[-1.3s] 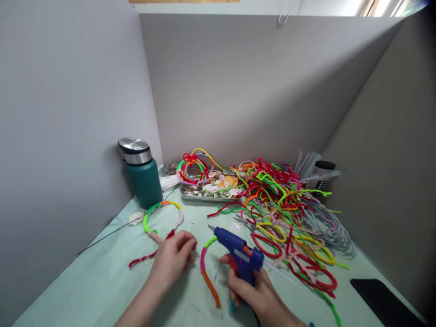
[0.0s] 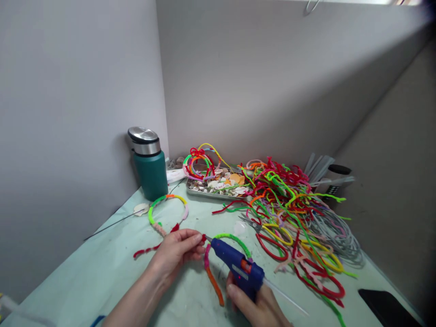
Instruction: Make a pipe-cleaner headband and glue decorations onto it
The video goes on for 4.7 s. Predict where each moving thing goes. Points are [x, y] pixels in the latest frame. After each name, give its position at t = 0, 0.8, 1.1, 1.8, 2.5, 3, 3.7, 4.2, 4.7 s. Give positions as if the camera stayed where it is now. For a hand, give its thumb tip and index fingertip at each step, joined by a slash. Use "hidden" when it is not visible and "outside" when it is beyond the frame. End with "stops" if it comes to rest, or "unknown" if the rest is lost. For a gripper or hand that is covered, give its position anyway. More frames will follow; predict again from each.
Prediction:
blue hot glue gun: [242, 269] [239, 273] stops
right hand: [228, 288]/[226, 286] [228, 290]/[227, 287] [226, 293]/[227, 292] [226, 291]/[228, 298] [226, 290]/[228, 299] [229, 289]/[230, 295] [229, 289]/[232, 297] [228, 290]/[231, 295] [230, 289]/[231, 293]

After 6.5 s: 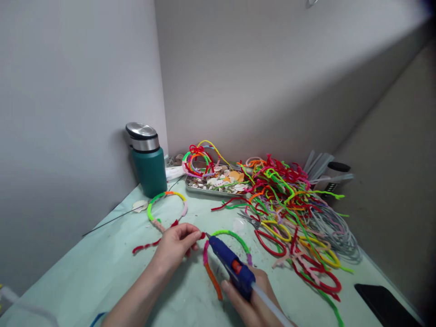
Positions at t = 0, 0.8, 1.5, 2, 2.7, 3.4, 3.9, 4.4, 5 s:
blue hot glue gun: [235, 268] [192, 287] stops
green, purple, orange and blue headband: [228, 233] [222, 233] [228, 207] [232, 220] [234, 220] [229, 223] [228, 224] [227, 219] [227, 216]
small red pipe-cleaner ball: [203, 235] [189, 221] [219, 207] [223, 215] [226, 217] [225, 222] [224, 222] [227, 217] [230, 215]
left hand: [204, 230]/[201, 236] [189, 220]/[187, 222] [214, 205]/[215, 208] [215, 220]/[224, 219] [219, 225]/[228, 219] [219, 224]/[225, 222] [221, 225]/[223, 225] [220, 223]/[220, 210] [220, 218]/[219, 218]
right hand: [228, 281]/[231, 289] [222, 251]/[227, 245] [234, 214]/[232, 208] [230, 223]/[228, 207] [232, 224]/[230, 206] [228, 225]/[224, 220] [228, 226]/[225, 223] [233, 222]/[230, 216] [235, 220]/[230, 216]

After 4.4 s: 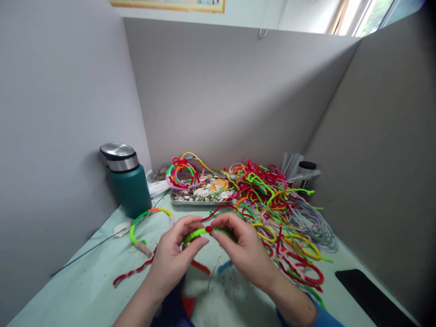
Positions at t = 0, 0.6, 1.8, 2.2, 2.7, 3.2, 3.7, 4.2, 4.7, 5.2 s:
green, purple, orange and blue headband: [208, 231] [208, 228] [209, 227] [209, 230] [209, 232] [208, 233] [210, 223] [207, 228] [207, 219] [209, 218]
small red pipe-cleaner ball: [209, 229] [212, 226] [207, 223] [207, 227] [205, 229] [205, 230] [209, 220] [207, 218] [205, 217] [209, 217]
left hand: [203, 236]/[202, 223] [202, 230]/[203, 231] [203, 231]/[203, 219] [205, 232]/[207, 226] [205, 230]/[207, 227] [205, 232]/[206, 232] [200, 228]/[202, 224] [202, 230]/[203, 231] [197, 224]/[198, 219] [195, 225]/[196, 222]
right hand: [214, 232]/[211, 227] [215, 231]/[211, 228] [218, 228]/[213, 230] [217, 230]/[213, 234] [215, 233]/[211, 237] [214, 233]/[211, 238] [218, 226]/[214, 219] [221, 232]/[208, 225] [219, 224]/[214, 223] [221, 222]/[217, 219]

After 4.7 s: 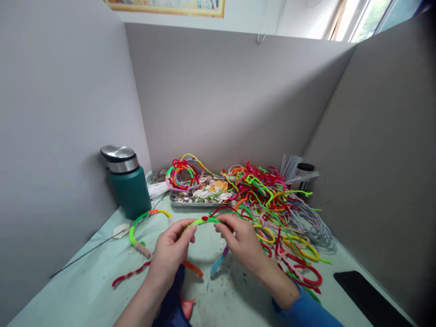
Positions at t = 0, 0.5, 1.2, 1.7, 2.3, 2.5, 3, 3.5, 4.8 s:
blue hot glue gun: [172, 307] [172, 307] [172, 307] [166, 312] [238, 280] [218, 290] [233, 273] stops
green, purple, orange and blue headband: [206, 221] [208, 219] [194, 202] [161, 189] [180, 196] [189, 209] [186, 222] [191, 226] [187, 244]
small red pipe-cleaner ball: [204, 218] [208, 218] [185, 202] [148, 192] [172, 196] [184, 207] [186, 220] [192, 224] [192, 242]
left hand: [196, 226]/[197, 221] [194, 226]/[195, 223] [176, 216]/[177, 218] [142, 209]/[142, 210] [163, 215]/[161, 211] [176, 220]/[173, 221] [174, 223]/[174, 227] [177, 227]/[177, 233] [170, 238]/[172, 243]
right hand: [218, 225]/[213, 224] [220, 223]/[216, 220] [226, 214]/[223, 219] outside/[181, 309] [228, 294]/[223, 267] [225, 317]/[217, 272] [245, 297]/[234, 266] [221, 257]/[218, 252] outside

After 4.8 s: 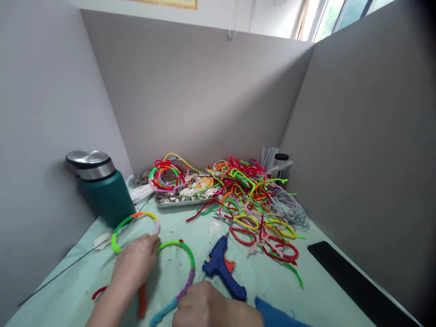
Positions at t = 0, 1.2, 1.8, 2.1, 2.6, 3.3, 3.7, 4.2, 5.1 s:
orange pipe cleaner: hidden hidden hidden hidden [232, 189] [201, 206] [192, 203] [198, 209] [197, 213]
left hand: [158, 241]/[161, 245] [167, 238]/[166, 237] [153, 229]/[154, 231] [162, 233]/[162, 233] [165, 235]/[164, 233] [180, 242]/[178, 238] [190, 245]/[187, 240] [186, 240]/[186, 247] [182, 237]/[185, 245]
right hand: outside [189, 292]/[194, 286] [226, 202]/[221, 198] [221, 196]/[221, 193] [232, 184]/[231, 185] [191, 229]/[191, 224] [185, 235]/[185, 231] [191, 226]/[190, 220] [187, 228]/[185, 230]

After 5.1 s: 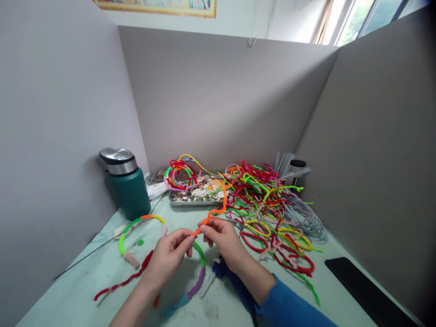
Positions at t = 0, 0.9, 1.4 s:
orange pipe cleaner: [211, 213] [197, 205] [193, 204]
left hand: [196, 235]/[197, 243] [187, 230]/[190, 230] [189, 231]/[189, 232]
right hand: [201, 226]/[198, 228] [235, 237]/[234, 239] [255, 234]/[251, 232]

